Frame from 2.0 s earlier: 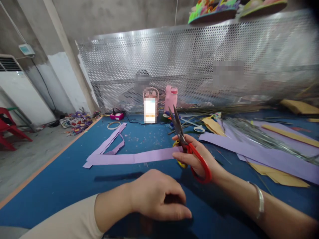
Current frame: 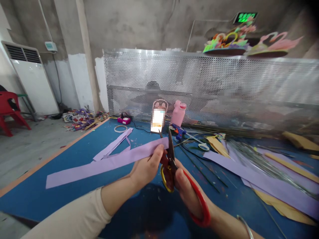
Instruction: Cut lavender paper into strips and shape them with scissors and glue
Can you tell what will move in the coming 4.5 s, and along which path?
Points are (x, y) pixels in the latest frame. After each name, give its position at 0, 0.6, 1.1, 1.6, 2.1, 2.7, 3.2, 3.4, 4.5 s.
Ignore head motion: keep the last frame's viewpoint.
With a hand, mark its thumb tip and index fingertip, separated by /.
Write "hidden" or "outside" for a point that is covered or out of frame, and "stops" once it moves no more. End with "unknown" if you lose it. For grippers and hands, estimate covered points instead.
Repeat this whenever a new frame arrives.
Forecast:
long lavender paper strip: (114, 162) (110, 166) (110, 166) (106, 169) (110, 167) (110, 167) (109, 167) (121, 156) (111, 162)
right hand: (178, 169)/(162, 165) (175, 168)/(164, 171) (173, 167)/(165, 169) (171, 179)/(160, 167) (175, 174)/(161, 170) (171, 171)/(162, 171) (167, 170)/(162, 172) (170, 170)/(164, 173) (170, 170)/(165, 175)

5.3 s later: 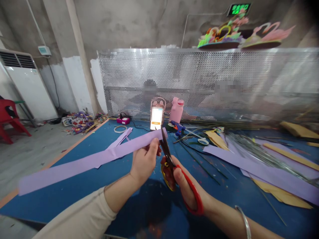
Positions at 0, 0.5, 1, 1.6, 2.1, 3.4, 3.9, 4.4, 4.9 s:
long lavender paper strip: (107, 156) (108, 158) (110, 157) (129, 146) (111, 154) (115, 154) (112, 156) (112, 159) (115, 157)
right hand: (175, 170)/(165, 172) (172, 162)/(165, 169) (172, 163)/(169, 171) (172, 160)/(166, 165) (175, 165)/(163, 163) (172, 161)/(167, 167) (173, 168)/(162, 165) (173, 165)/(165, 167) (175, 167)/(164, 165)

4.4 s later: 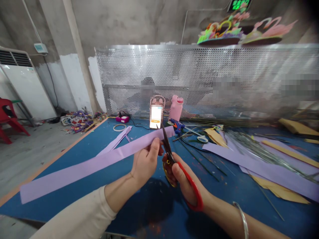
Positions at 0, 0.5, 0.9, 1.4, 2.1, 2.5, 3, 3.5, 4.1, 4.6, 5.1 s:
long lavender paper strip: (112, 157) (114, 156) (113, 156) (114, 156) (112, 155) (114, 156) (114, 156) (128, 150) (122, 157) (120, 160) (119, 156)
right hand: (173, 163)/(165, 165) (174, 165)/(163, 164) (173, 163)/(164, 164) (172, 161)/(167, 165) (174, 170)/(162, 167) (173, 163)/(166, 167) (171, 162)/(165, 165) (172, 161)/(165, 166) (176, 169)/(160, 160) (173, 163)/(163, 167) (171, 161)/(164, 165)

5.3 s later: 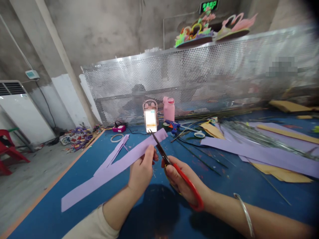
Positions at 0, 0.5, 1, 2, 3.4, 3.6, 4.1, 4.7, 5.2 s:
long lavender paper strip: (120, 166) (118, 168) (116, 170) (115, 166) (117, 169) (118, 167) (126, 161) (119, 168) (117, 171)
right hand: (166, 165)/(163, 169) (170, 173)/(160, 170) (167, 166)/(162, 172) (169, 171)/(158, 167) (168, 165)/(165, 171) (167, 166)/(162, 170) (166, 167)/(161, 168) (170, 170)/(158, 166) (168, 172)/(159, 167)

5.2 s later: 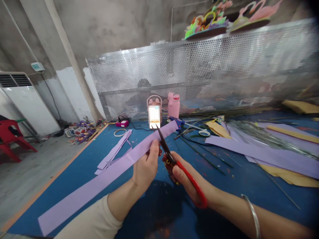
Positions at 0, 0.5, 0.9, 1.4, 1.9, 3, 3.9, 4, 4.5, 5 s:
long lavender paper strip: (121, 164) (122, 163) (123, 162) (123, 162) (127, 159) (122, 162) (125, 158) (124, 160) stops
right hand: (173, 168)/(162, 162) (175, 167)/(164, 166) (174, 164)/(163, 165) (171, 161)/(166, 166) (170, 164)/(165, 166) (171, 163)/(168, 169) (175, 169)/(162, 164) (175, 168)/(163, 164) (173, 164)/(165, 167) (170, 162)/(167, 167)

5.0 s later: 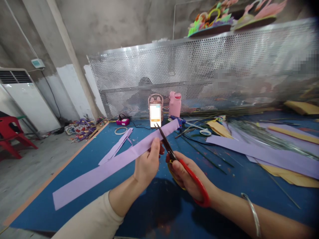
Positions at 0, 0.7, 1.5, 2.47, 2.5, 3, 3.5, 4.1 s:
scissors with red and yellow handles: (174, 159) (175, 163) (175, 159) (182, 151) (185, 151) (195, 149) (201, 154) (195, 171)
long lavender paper strip: (126, 158) (126, 157) (124, 162) (139, 151) (140, 148) (140, 167) (150, 172) (157, 175)
left hand: (155, 138)/(161, 154) (154, 137)/(160, 154) (157, 139)/(163, 154) (159, 138)/(161, 142) (155, 136)/(158, 140) (151, 146)/(156, 145) (157, 144)/(161, 151) (168, 154)/(168, 163)
right hand: (172, 160)/(168, 166) (177, 167)/(164, 164) (174, 162)/(166, 164) (181, 151)/(176, 155) (183, 150)/(177, 155) (207, 164)/(181, 149) (195, 161)/(184, 149) (189, 190)/(184, 171)

